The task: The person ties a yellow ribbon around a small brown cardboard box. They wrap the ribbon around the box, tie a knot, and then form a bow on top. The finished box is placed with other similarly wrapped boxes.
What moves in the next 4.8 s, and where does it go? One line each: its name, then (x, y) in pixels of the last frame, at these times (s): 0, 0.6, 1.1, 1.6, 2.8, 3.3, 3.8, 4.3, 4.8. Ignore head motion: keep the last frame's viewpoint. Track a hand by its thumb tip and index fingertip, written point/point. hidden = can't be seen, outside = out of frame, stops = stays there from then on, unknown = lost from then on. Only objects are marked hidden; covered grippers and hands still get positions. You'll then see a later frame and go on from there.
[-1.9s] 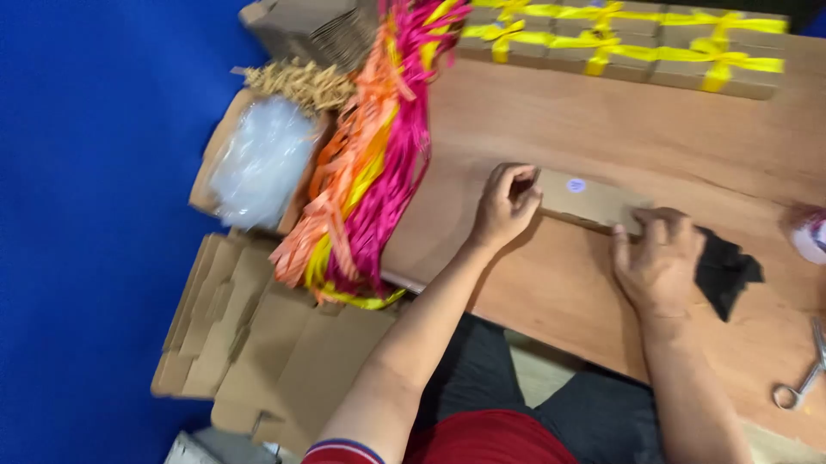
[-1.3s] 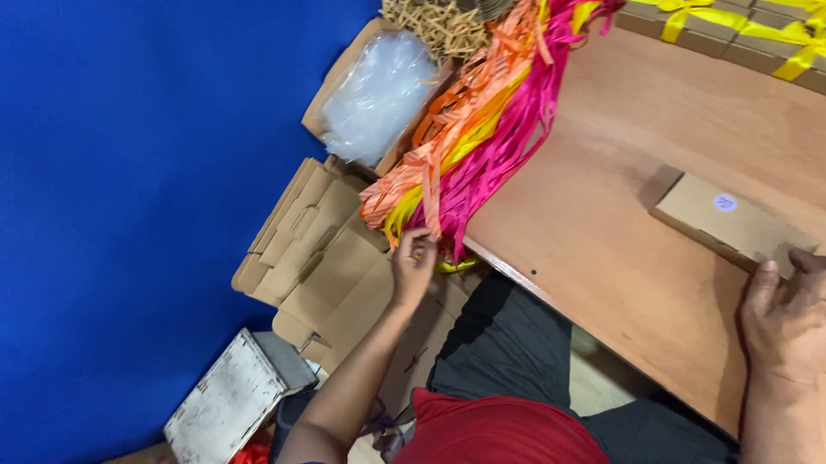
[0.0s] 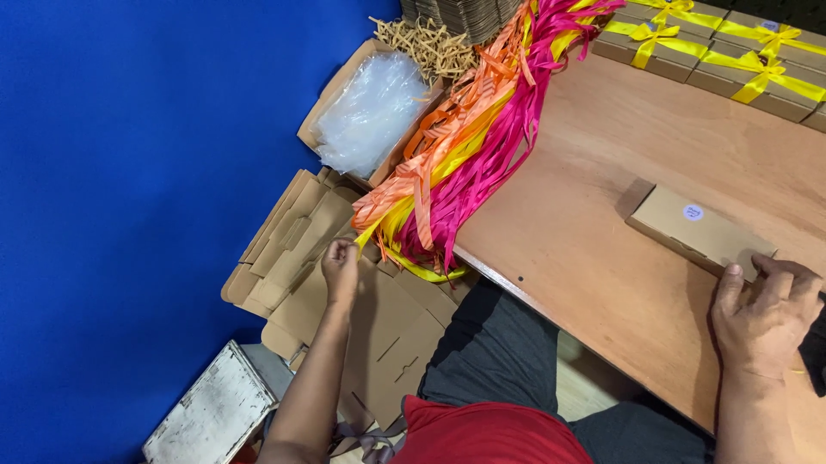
yellow satin ribbon: (370, 232) (365, 201) (301, 221) (400, 254) (648, 287) (682, 264) (779, 250) (786, 279) (764, 302)
left hand: (354, 248)/(354, 249) (266, 247)/(276, 232) (141, 268)/(151, 258) (488, 272)/(490, 269) (651, 274)/(664, 273) (611, 261)/(629, 233) (565, 186)/(566, 195) (566, 188)/(582, 193) (578, 213)/(567, 209)
right hand: (736, 262)/(760, 267) (739, 264)/(763, 270) (739, 265)/(763, 264) (681, 313)/(681, 284) (721, 321)/(755, 276) outside outside outside outside

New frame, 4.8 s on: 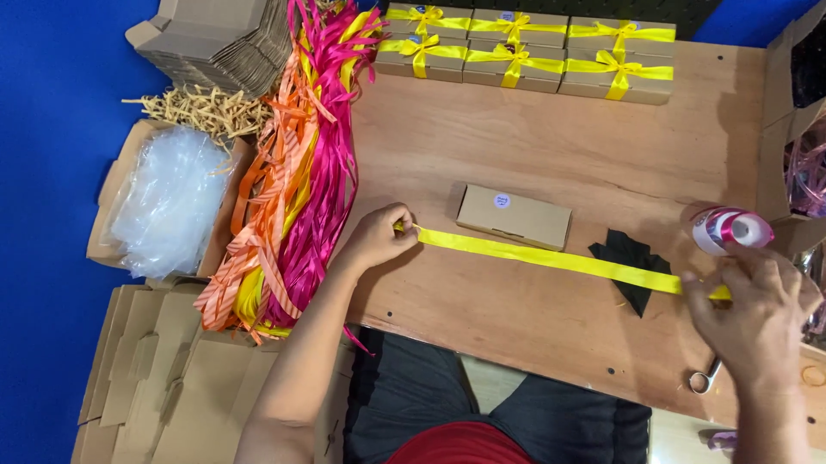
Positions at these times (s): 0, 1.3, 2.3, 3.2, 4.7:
small brown cardboard box: (514, 217) (491, 243) (489, 243) (505, 244) (491, 244)
yellow satin ribbon: (574, 263) (623, 277) (631, 284) (634, 282) (608, 275)
left hand: (415, 235)/(404, 236) (348, 190)/(374, 192) (439, 223)/(425, 180) (488, 243)/(499, 209) (464, 261)/(460, 222)
right hand: (688, 279)/(712, 290) (534, 249)/(550, 215) (508, 263)/(534, 222) (506, 255)/(515, 230) (524, 238)/(524, 238)

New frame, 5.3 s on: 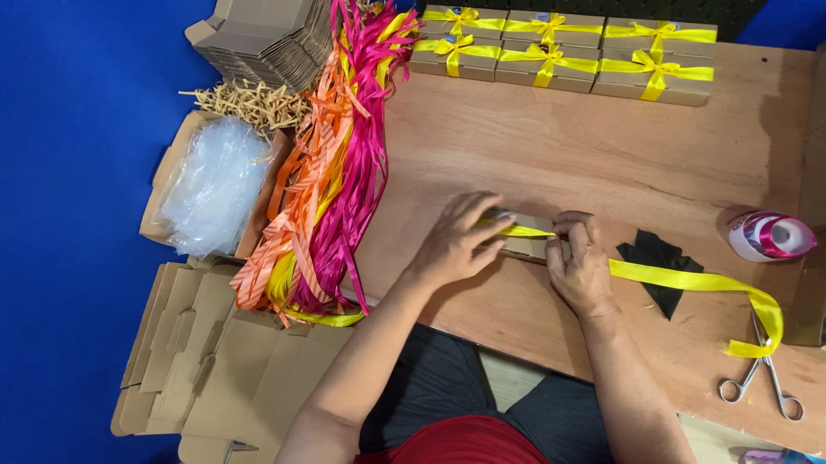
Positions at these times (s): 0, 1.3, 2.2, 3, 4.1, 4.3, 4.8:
yellow satin ribbon: (639, 273) (595, 252) (606, 237) (530, 244) (524, 253) (522, 250) (523, 232)
left hand: (503, 243)/(511, 226) (518, 241)/(520, 241) (523, 237)/(523, 236) (516, 257)/(525, 235) (507, 240)/(521, 232) (504, 235)/(513, 229) (516, 204)/(516, 202)
right hand: (554, 235)/(554, 234) (616, 251)/(616, 238) (660, 220)/(659, 211) (537, 260)/(533, 240) (546, 241)/(553, 241) (544, 245)/(552, 244) (528, 254)/(532, 259)

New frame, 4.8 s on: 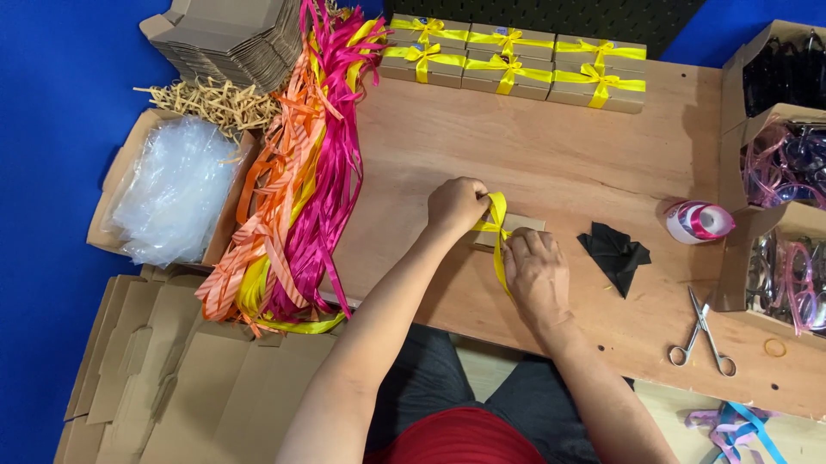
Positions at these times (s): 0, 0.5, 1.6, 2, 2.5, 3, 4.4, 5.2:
small brown cardboard box: (497, 232) (496, 231) (494, 229) (497, 231) (498, 231) (504, 234) (501, 233) (527, 205)
yellow satin ribbon: (497, 226) (495, 226) (502, 198) (505, 195) (506, 195) (502, 203) (499, 215) (513, 201)
left hand: (489, 200)/(487, 198) (495, 198)/(495, 196) (498, 155)/(501, 134) (488, 239)/(508, 224) (491, 244)/(505, 228) (495, 250)/(498, 239) (490, 252)/(494, 240) (505, 230)/(522, 210)
right hand: (505, 245)/(508, 249) (498, 243)/(499, 247) (496, 244)/(498, 248) (496, 244)/(499, 246) (497, 246)/(500, 248) (533, 222)/(527, 215) (501, 203)/(496, 194) (491, 241)/(492, 233)

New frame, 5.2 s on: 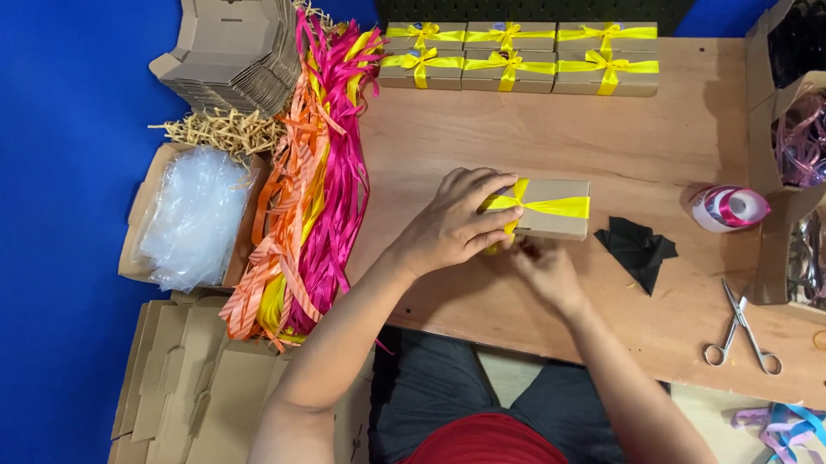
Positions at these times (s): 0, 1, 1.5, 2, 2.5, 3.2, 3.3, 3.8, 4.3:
small brown cardboard box: (532, 209) (517, 246) (508, 244) stops
yellow satin ribbon: (520, 204) (515, 247) stops
left hand: (511, 236)/(527, 215) (507, 266)/(511, 252) (509, 255)/(506, 256) (505, 245)/(505, 248) (504, 243)/(503, 246) (504, 244)/(503, 247) (504, 243)/(502, 247) (505, 245)/(504, 248) (505, 249)/(506, 248)
right hand: (502, 245)/(504, 236) (514, 279)/(510, 273) (528, 244)/(532, 235) (537, 242)/(533, 237) (534, 241)/(532, 235) (528, 244)/(524, 238) (528, 244)/(524, 238) (525, 246)/(524, 231) (527, 234)/(524, 222)

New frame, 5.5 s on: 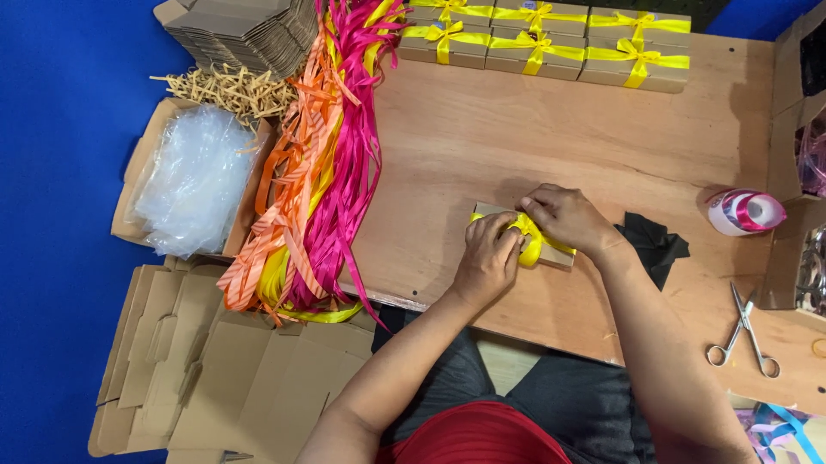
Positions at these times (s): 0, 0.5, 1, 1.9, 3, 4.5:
right hand: (523, 205)/(522, 208) (517, 212)/(518, 207) (510, 201)/(512, 199) (550, 208)/(544, 212) (543, 239)/(540, 236) (532, 232)/(535, 238)

